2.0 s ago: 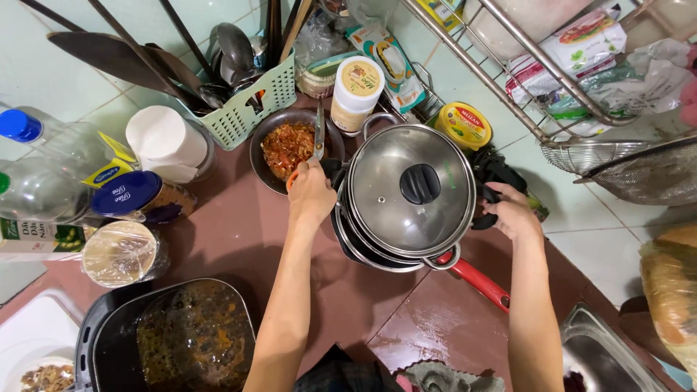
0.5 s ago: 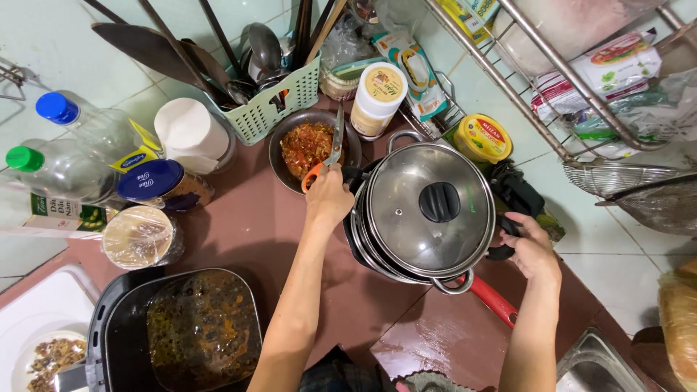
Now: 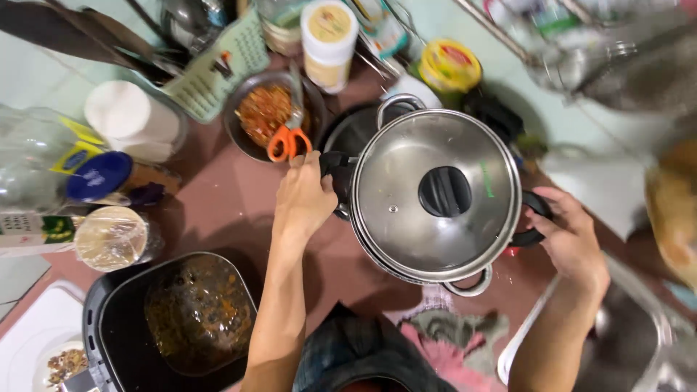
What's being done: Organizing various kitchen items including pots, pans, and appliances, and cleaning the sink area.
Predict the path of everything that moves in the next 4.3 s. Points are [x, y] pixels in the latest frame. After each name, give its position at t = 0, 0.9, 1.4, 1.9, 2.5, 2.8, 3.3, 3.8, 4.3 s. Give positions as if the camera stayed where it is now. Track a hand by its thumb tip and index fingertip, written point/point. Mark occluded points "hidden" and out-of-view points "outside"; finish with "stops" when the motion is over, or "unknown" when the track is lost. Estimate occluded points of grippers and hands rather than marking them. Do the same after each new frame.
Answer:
stacked steel pots with black-knob lid: [433, 196] [478, 285] [481, 293] stops
glass lid with brown knob: [354, 133] [354, 133] [390, 148] [392, 157] [369, 138] [372, 167] [384, 166] [354, 157] [312, 135]
left hand: [326, 182]/[316, 161] [408, 247]/[400, 234] [369, 237]/[371, 234] [355, 230]/[357, 225] [357, 172]/[348, 176] [341, 161]/[333, 168] [349, 189]/[340, 187] [336, 210]/[301, 193] [347, 347]/[334, 326]
right hand: [534, 220]/[536, 195] [554, 282]/[551, 268] [446, 156]/[446, 163] [443, 148]/[446, 151] [405, 150]/[405, 126] [391, 163]/[397, 148] [400, 163]/[399, 146] [381, 160]/[383, 141] [375, 317]/[363, 299]

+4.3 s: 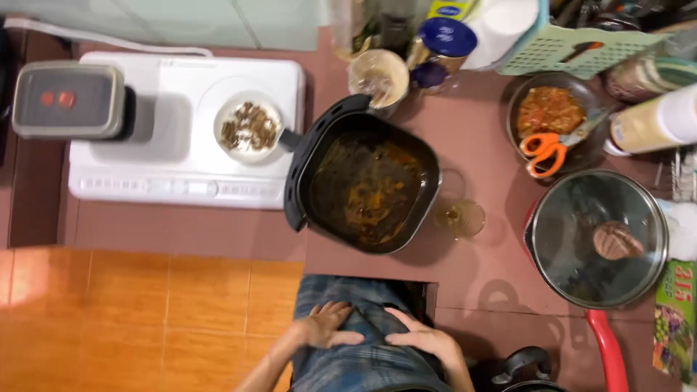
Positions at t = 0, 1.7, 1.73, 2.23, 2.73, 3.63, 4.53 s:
black air fryer basket: [366, 181] [426, 216] [427, 217] [285, 268] [100, 273] outside outside
left hand: [355, 335]/[348, 303] [335, 259]/[325, 208] [332, 260]/[324, 212] [255, 355]/[230, 312] [64, 389]/[36, 386] outside outside
right hand: [386, 338]/[381, 310] [440, 260]/[423, 286] [443, 262]/[426, 290] unknown

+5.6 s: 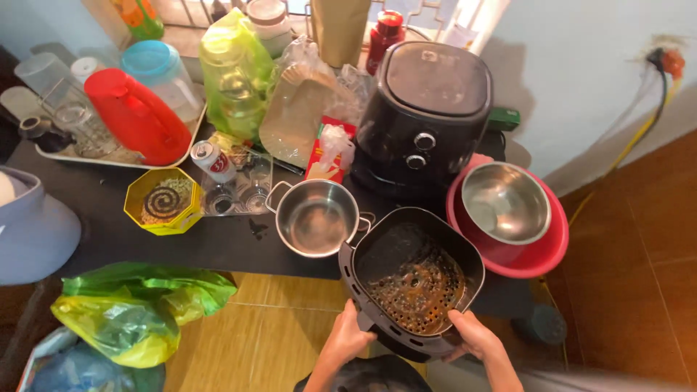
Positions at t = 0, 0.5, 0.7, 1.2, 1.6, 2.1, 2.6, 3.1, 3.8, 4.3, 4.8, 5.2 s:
black air fryer basket: [414, 279] [375, 183] [363, 157] [361, 127] [357, 108] [350, 96] [330, 99] [293, 83] hidden hidden hidden hidden
red basin holding a steel bowl: [507, 218] [507, 218] [507, 218] [507, 218] [507, 218] [449, 131] [417, 154] [357, 110] hidden hidden hidden hidden
left hand: [375, 334]/[359, 301] [353, 225]/[338, 207] [351, 199]/[333, 190] [358, 156]/[334, 143] [363, 145]/[335, 140] [358, 127]/[324, 126] [336, 106]/[312, 104] [303, 105]/[283, 93] [145, 264]/[121, 268] outside outside outside
right hand: [449, 305]/[449, 303] [412, 203]/[410, 204] [400, 171]/[398, 174] [399, 142]/[396, 149] [451, 132]/[452, 123] [487, 175]/[485, 176] [457, 195]/[452, 197] [419, 131]/[430, 121] [144, 267]/[118, 285] outside outside outside

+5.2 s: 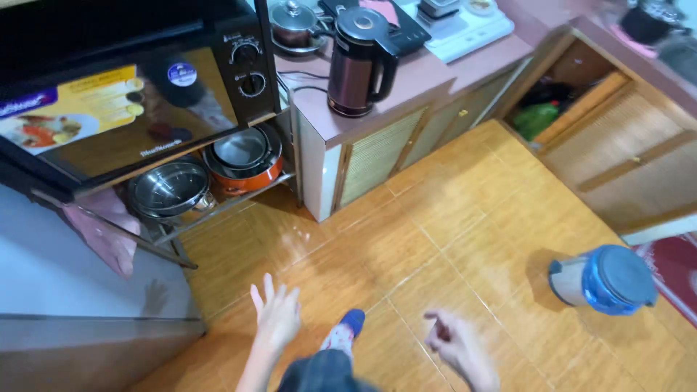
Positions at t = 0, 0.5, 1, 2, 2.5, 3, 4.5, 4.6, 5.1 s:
black power plug with cord: hidden hidden hidden [333, 116] [290, 40] outside outside outside outside
pink cloth: [380, 11] [380, 11] [380, 11] [380, 11] [380, 11] [380, 11] [380, 11] [347, 13] [356, 25]
left hand: [296, 299]/[294, 283] [357, 125]/[353, 130] [299, 70]/[297, 72] [288, 64]/[287, 68] [289, 46]/[281, 41] outside outside outside outside
right hand: [425, 331]/[424, 310] [498, 224]/[492, 219] [422, 63]/[412, 60] [325, 107]/[330, 110] [302, 53]/[305, 51] outside [382, 23]/[376, 28] [369, 19]/[365, 21] [365, 43]/[361, 33]

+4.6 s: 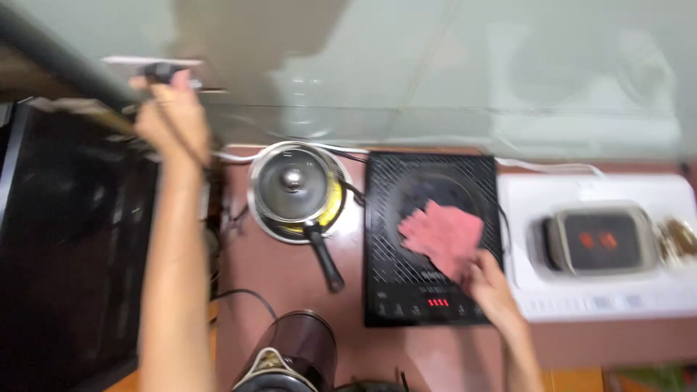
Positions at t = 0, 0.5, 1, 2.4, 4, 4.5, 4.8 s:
black power plug with cord: [161, 74] [217, 52] hidden hidden hidden hidden hidden
pink cloth: [443, 236] [456, 244] [549, 371] [595, 339] stops
lidded food container with red dots: [601, 241] [601, 241] [601, 241] outside outside stops
left hand: [184, 72]/[148, 80] [176, 140]/[164, 147] [609, 356]/[590, 335] [637, 272]/[613, 261] outside outside outside
right hand: [473, 267]/[469, 258] [454, 268]/[461, 248] [551, 382]/[547, 363] outside/[695, 273] outside outside outside

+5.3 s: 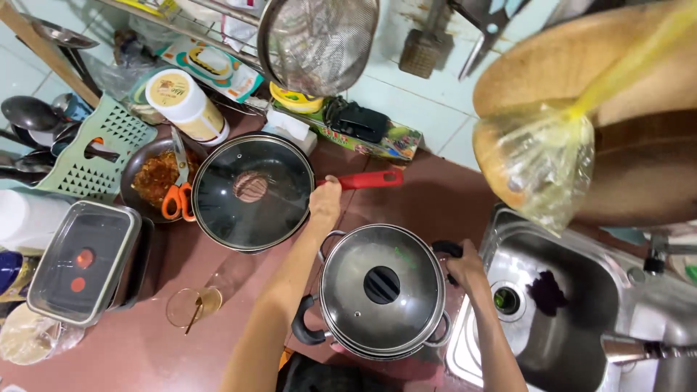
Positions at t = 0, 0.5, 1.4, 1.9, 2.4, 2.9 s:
stacked steel pots with black-knob lid: [382, 292] [389, 222] [399, 186] stops
red-handled frying pan: [254, 194] [264, 169] stops
grey and pink rag: [406, 342] [406, 342] [512, 192] [436, 268] [293, 271] [187, 335]
small drinking glass with stick: [193, 307] [193, 307] [193, 307] [219, 269] [189, 309] outside
left hand: [330, 191]/[326, 176] [310, 257]/[303, 265] [305, 315]/[304, 309] [245, 277]/[192, 261] [195, 318]/[168, 298] outside
right hand: [447, 253]/[455, 250] [436, 179]/[450, 178] [465, 208]/[497, 174] [404, 289]/[416, 260] [249, 290]/[245, 263] [168, 373]/[145, 355]

